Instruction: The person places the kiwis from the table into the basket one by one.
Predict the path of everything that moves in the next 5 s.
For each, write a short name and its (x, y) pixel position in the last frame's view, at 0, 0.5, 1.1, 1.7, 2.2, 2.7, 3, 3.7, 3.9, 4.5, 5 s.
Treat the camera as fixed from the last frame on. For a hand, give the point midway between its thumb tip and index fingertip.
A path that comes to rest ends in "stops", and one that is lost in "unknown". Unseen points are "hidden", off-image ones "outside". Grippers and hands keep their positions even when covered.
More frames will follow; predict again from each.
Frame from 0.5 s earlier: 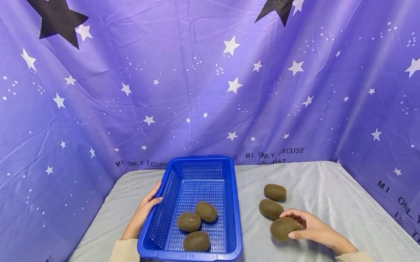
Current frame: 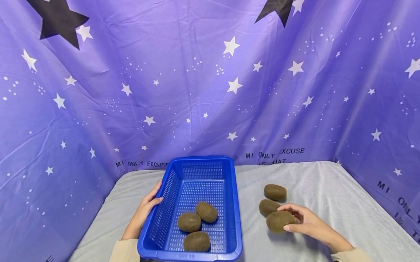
brown kiwi: (281, 222) (275, 216) (269, 210) (263, 206) (255, 201) (248, 199) (241, 200) (230, 200) (227, 200) (224, 204) (212, 226)
right hand: (286, 220) (280, 214) (274, 208) (267, 204) (259, 199) (251, 198) (245, 198) (232, 198) (229, 198) (227, 199) (233, 200)

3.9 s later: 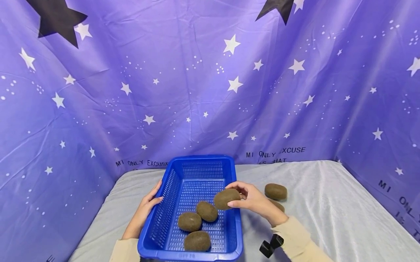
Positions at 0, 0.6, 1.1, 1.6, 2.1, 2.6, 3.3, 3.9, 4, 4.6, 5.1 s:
brown kiwi: (228, 199) (225, 204) (213, 226) stops
right hand: (229, 197) (227, 198) (233, 199) (248, 202) (263, 203) (277, 204) (282, 205) (281, 204) (280, 204) (278, 207) (278, 208)

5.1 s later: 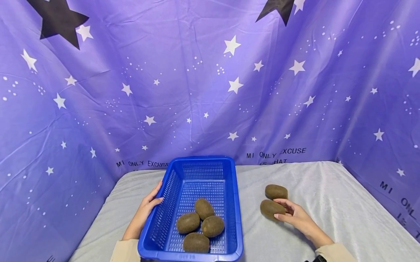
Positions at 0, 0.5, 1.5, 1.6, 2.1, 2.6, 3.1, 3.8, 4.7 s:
brown kiwi: (272, 210) (273, 210) (273, 207) (273, 207) (271, 202) (268, 199) (263, 195) (256, 191) (246, 190)
right hand: (279, 209) (278, 209) (279, 207) (279, 206) (277, 201) (273, 198) (268, 194) (261, 191) (251, 189)

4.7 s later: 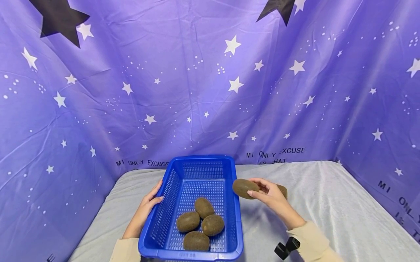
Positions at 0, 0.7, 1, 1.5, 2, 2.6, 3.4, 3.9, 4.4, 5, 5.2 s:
brown kiwi: (246, 189) (236, 190) (233, 192) (229, 193) (226, 197) (220, 203) stops
right hand: (251, 188) (241, 189) (237, 191) (233, 191) (229, 194) (231, 196) (251, 194) (263, 191) (277, 182) (285, 179) (284, 180)

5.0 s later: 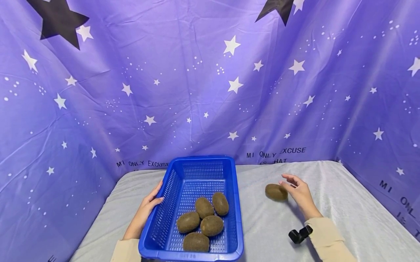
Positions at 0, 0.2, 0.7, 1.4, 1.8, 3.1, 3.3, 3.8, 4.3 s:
brown kiwi: (276, 192) (276, 192) (276, 192) (276, 192) (276, 191) (258, 183) (255, 184) (248, 186) (238, 190)
right hand: (285, 179) (284, 180) (280, 185) (279, 188) (278, 186) (261, 179) (259, 179) (251, 181) (241, 187)

